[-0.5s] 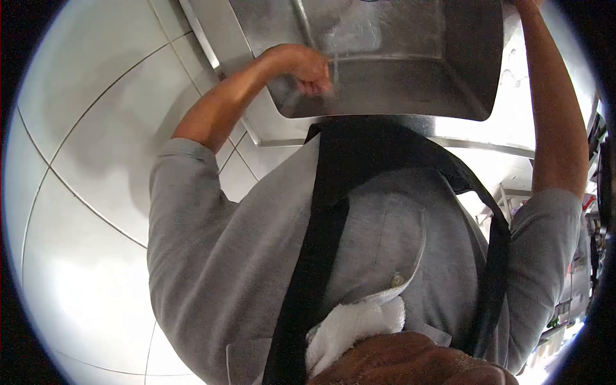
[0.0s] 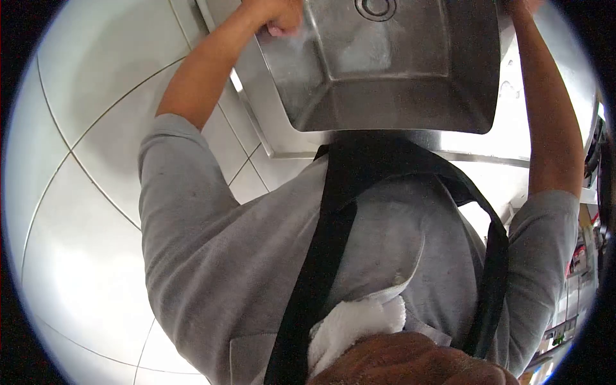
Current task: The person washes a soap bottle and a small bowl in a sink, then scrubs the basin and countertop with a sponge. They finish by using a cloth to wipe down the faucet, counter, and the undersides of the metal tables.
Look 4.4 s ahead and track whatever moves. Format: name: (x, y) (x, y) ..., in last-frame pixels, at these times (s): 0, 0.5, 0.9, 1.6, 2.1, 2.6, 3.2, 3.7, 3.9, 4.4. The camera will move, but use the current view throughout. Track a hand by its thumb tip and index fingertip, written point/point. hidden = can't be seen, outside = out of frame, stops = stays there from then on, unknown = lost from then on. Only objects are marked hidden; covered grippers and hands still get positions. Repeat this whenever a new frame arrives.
purple cleaning cloth: hidden outside hidden (251, 20) outside outside (333, 9) (362, 16) (375, 19) (415, 34)

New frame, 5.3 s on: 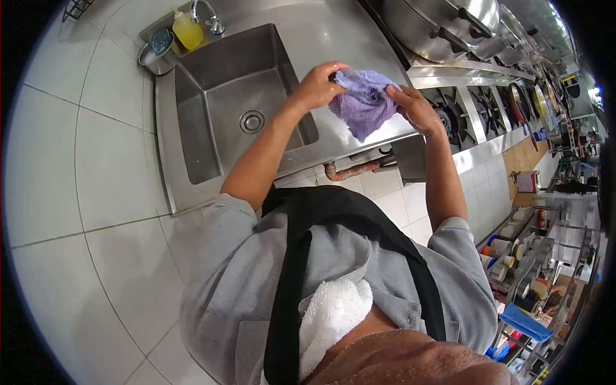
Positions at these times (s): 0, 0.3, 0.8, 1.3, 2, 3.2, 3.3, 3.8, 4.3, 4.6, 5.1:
purple cleaning cloth: (364, 101) (402, 100) (385, 96) (353, 91) (238, 21) (381, 47) (408, 116) (351, 132) (169, 137) (172, 82) (200, 180)
left hand: (349, 88)/(355, 76) (370, 105)/(366, 99) (354, 68)/(357, 67) (354, 90)/(341, 75) (232, 17)/(228, 13) (388, 59)/(391, 55) (406, 117)/(413, 115) (339, 139)/(346, 134) (182, 138)/(168, 134) (179, 80)/(171, 73) (210, 193)/(206, 183)
right hand: (389, 85)/(379, 93) (424, 84)/(402, 81) (419, 90)/(417, 80) (429, 135)/(426, 135) (383, 235)/(384, 237) (378, 219)/(374, 223) (385, 208)/(381, 213) (376, 202)/(375, 206) (358, 205)/(360, 207) (343, 206)/(345, 213) (337, 198)/(335, 202)

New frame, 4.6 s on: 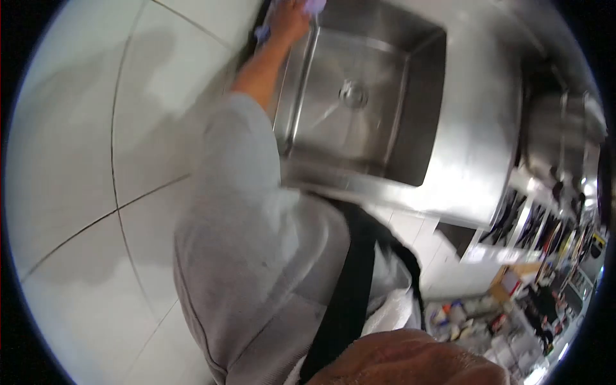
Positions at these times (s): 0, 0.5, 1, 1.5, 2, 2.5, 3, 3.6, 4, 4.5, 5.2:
purple cleaning cloth: (300, 10) (288, 158) (465, 212) (473, 55) (513, 105) outside (358, 43) (361, 81) (362, 108) (380, 136) (378, 131)
left hand: (310, 12)/outside (292, 177)/(293, 163) (455, 229)/(465, 220) (479, 59)/(477, 52) (515, 118)/(518, 116) (412, 7)/(417, 1) (363, 19)/(363, 13) (380, 6)/(391, 14) (376, 102)/(381, 107) (381, 127)/(390, 116) (380, 139)/(384, 135)
right hand: (387, 229)/(385, 235) (388, 220)/(383, 220) (393, 264)/(390, 264) (368, 270)/(363, 270) (390, 293)/(386, 290) (516, 173)/(514, 165) outside (376, 10)/(389, 15) (377, 112)/(380, 92) (372, 132)/(378, 125) (376, 140)/(380, 137)

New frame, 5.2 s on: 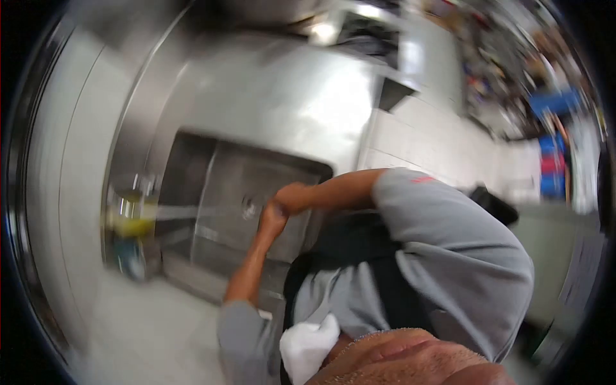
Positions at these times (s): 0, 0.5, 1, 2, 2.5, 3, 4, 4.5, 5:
purple cleaning cloth: (278, 209) (272, 196) (358, 162) (469, 181) (476, 171) (449, 168) (350, 209) (370, 206) (366, 193)
left hand: (286, 208)/(282, 202) (211, 226)/(211, 214) (176, 178)/(173, 174) (471, 172)/(470, 162) (489, 176)/(478, 174) (460, 183)/(453, 176) (345, 210)/(344, 207) (372, 214)/(369, 209) (366, 197)/(360, 197)
right hand: (286, 212)/(284, 206) (272, 211)/(283, 205) (363, 149)/(355, 148) (473, 168)/(464, 168) (472, 186)/(468, 172) (452, 160)/(442, 159) (415, 159)/(413, 162) (384, 135)/(381, 137) (333, 153)/(319, 140)

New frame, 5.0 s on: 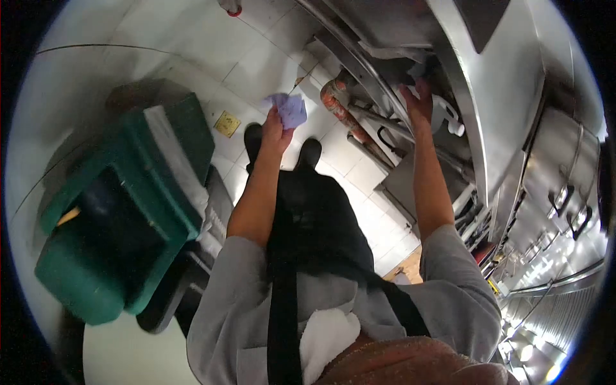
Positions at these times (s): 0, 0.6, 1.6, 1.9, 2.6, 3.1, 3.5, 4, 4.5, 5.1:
purple cleaning cloth: (289, 109) (334, 38) (377, 20) (383, 72) (343, 38) (301, 66) (307, 4) (370, 80) (439, 108) (400, 7)
small clear plastic bag: (416, 73) (425, 48) (439, 61) (426, 52) (409, 53) stops
translucent white plastic jug: (440, 115) (440, 115) (440, 115) (440, 115) (422, 112) (420, 84) stops
left hand: (284, 107)/(286, 97) (358, 35)/(360, 22) (369, 22)/(373, 11) (380, 73)/(388, 65) (341, 47)/(346, 40) (291, 56)/(299, 51) (330, 27)/(329, 20) (375, 75)/(379, 71) (443, 108)/(456, 112) (493, 0)/outside
right hand: (401, 85)/(417, 80) (450, 46)/(450, 43) (468, 61)/(468, 61) (455, 48)/(455, 47) (450, 115)/(457, 110) (439, 67)/(455, 59) (449, 166)/(468, 155) (510, 144)/(517, 141) (501, 147)/(493, 154) (499, 144)/(493, 150)

